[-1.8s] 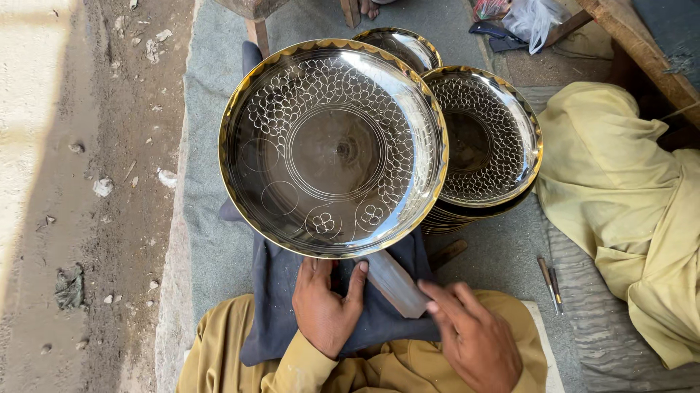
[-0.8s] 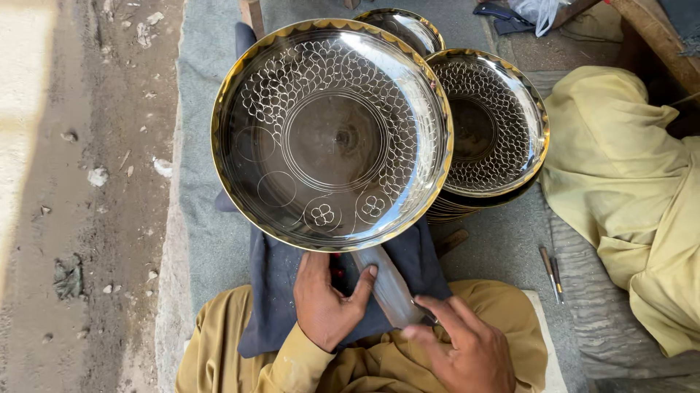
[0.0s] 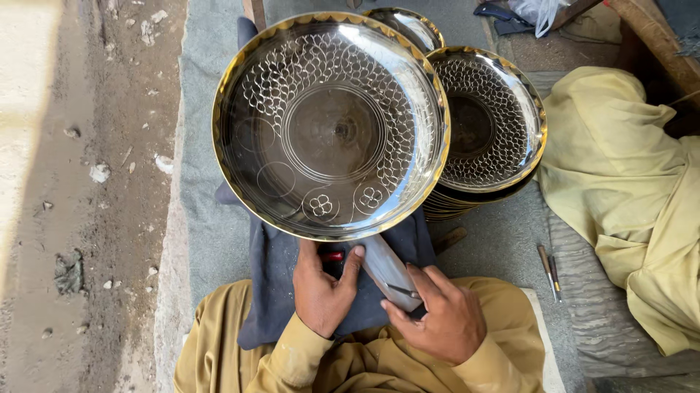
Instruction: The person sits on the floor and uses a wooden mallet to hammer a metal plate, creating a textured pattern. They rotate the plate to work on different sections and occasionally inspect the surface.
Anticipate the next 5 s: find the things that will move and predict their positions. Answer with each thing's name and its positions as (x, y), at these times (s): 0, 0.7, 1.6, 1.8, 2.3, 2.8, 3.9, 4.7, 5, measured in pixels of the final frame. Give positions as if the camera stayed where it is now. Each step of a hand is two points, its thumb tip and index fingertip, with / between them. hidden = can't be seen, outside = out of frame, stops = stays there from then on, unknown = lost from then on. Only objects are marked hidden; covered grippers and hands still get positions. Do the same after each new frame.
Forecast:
small metal engraving chisel: (405, 291) (419, 289) (431, 289) (438, 289) hidden hidden hidden hidden hidden
left hand: (360, 247)/(328, 220) (365, 248)/(328, 222) (374, 249)/(326, 223) (371, 254)/(323, 220) stops
right hand: (391, 308)/(413, 264) (433, 308)/(422, 281) (436, 308)/(417, 275) (438, 304)/(421, 274) (420, 281)/(404, 262) (426, 288)/(412, 268) (419, 285)/(410, 269) (422, 287)/(411, 269) (419, 281)/(408, 264)

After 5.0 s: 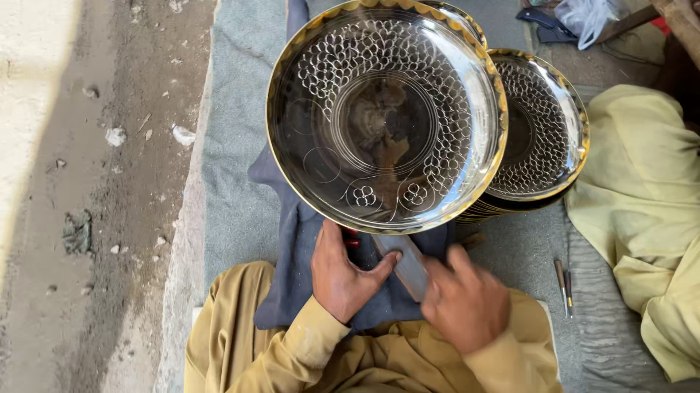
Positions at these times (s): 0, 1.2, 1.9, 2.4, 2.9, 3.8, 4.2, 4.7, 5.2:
small metal engraving chisel: hidden hidden hidden (442, 286) (467, 291) hidden hidden hidden hidden
right hand: (436, 287)/(427, 268) (436, 290)/(428, 267) (436, 280)/(426, 262) (451, 293)/(439, 273) (467, 305)/(444, 278) (450, 284)/(435, 266) (440, 285)/(429, 266) (446, 290)/(432, 269) (442, 284)/(434, 267)

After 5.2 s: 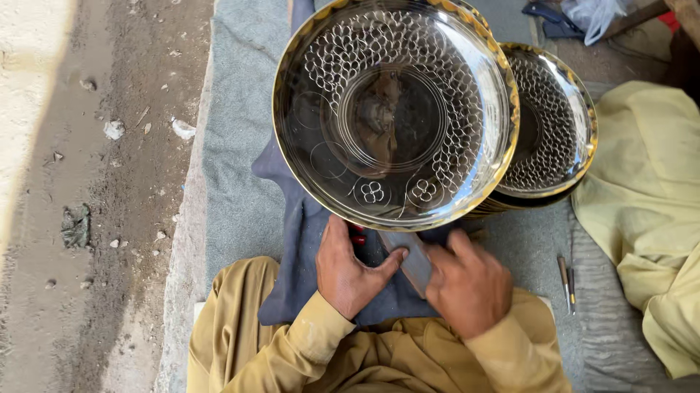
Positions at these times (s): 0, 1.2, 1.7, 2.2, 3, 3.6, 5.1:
left hand: (403, 250)/(359, 214) (403, 250)/(361, 214) (403, 249)/(357, 211) (403, 245)/(360, 211) (402, 245)/(356, 201) (405, 262)/(362, 211) (405, 265)/(364, 207)
right hand: (444, 281)/(437, 264) (449, 290)/(436, 266) (448, 287)/(441, 267) (457, 299)/(445, 278) (466, 301)/(451, 279) (445, 272)/(433, 255) (443, 289)/(436, 265)

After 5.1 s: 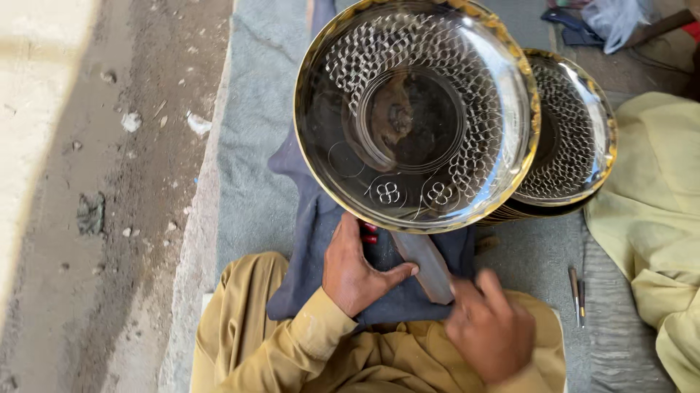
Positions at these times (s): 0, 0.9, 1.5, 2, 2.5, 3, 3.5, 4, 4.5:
large engraved steel plate with gold rim: (417, 114) (417, 114) (417, 114) (399, 148) (395, 205) (417, 202) stops
grey rectangular sharpening stone: (425, 266) (427, 266) (434, 246) (538, 291) (523, 260) (558, 275) stops
small metal engraving chisel: hidden hidden hidden hidden hidden hidden (351, 334) (281, 298) (444, 231)
wooden stick mallet: (486, 243) (486, 243) (486, 243) (486, 243) (486, 243) (486, 243) (486, 243) (528, 289) (577, 336)
left hand: (414, 266)/(373, 208) (412, 262)/(365, 205) (416, 263)/(357, 191) (301, 195)/(308, 186) (288, 218)/(287, 223) (329, 294)/(316, 291) (342, 349)/(344, 329) (300, 320)/(292, 288) (434, 257)/(462, 218)
right hand: (453, 291)/(445, 267) (456, 285)/(448, 269) (411, 250)/(433, 225) (500, 309)/(536, 290) (506, 280)/(528, 263) (525, 292)/(518, 290) (460, 266)/(452, 249) (486, 294)/(485, 275) (530, 369)/(555, 352)

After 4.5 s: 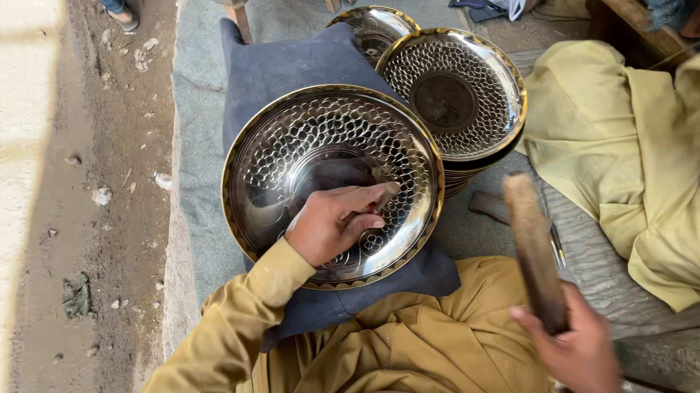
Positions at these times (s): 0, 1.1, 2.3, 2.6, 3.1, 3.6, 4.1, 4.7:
small metal engraving chisel: (383, 199) (401, 208) (375, 197) (351, 209) (389, 206) (403, 230) (407, 235) (360, 203)
wooden stick mallet: (536, 257) (489, 222) (465, 192) (420, 199) (468, 213) (437, 245) (439, 243) (440, 198)
left hand: (383, 225)/(393, 183) (377, 215)/(407, 199) (363, 215)/(371, 183) (357, 218)/(357, 194) (373, 224)/(393, 194) (374, 239)/(405, 230) (373, 235)/(405, 229) (354, 217)/(356, 193)
right hand: (525, 308)/(544, 285) (476, 269)/(496, 241) (472, 252)/(483, 223) (483, 241)/(473, 201) (473, 257)/(498, 233) (432, 280)/(456, 269) (433, 277)/(453, 270) (467, 252)/(471, 212)

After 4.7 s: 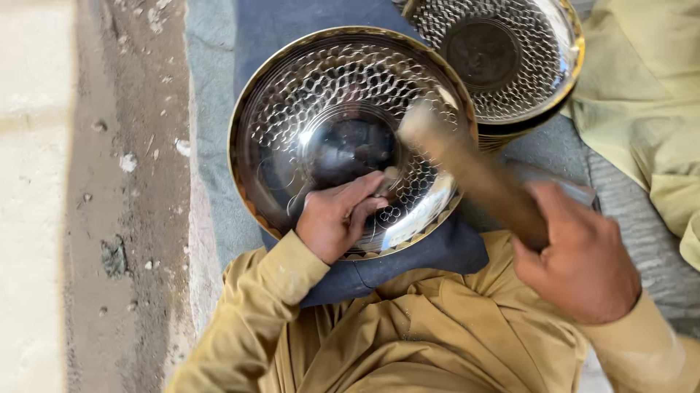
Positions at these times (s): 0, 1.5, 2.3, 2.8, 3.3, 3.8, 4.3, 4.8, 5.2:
small metal engraving chisel: (386, 183) (425, 222) (390, 196) (387, 196) (384, 196) (418, 211) (413, 204) (353, 211) (381, 194)
wooden stick mallet: (481, 183) (460, 242) (453, 197) (388, 185) (480, 166) (475, 239) (473, 220) (412, 181) (450, 149)
left hand: (379, 200)/(381, 173) (386, 221)/(423, 214) (383, 214)/(387, 184) (363, 215)/(348, 202) (375, 214)/(395, 182) (390, 223)/(417, 201) (394, 222)/(413, 197) (362, 218)/(354, 207) (384, 219)/(388, 184)
right hand: (514, 239)/(522, 192) (454, 268)/(481, 257) (506, 249)/(509, 209) (468, 193)/(465, 177) (529, 240)/(536, 185) (485, 284)/(503, 254) (494, 273)/(511, 243) (486, 199)/(467, 172) (513, 216)/(503, 166)

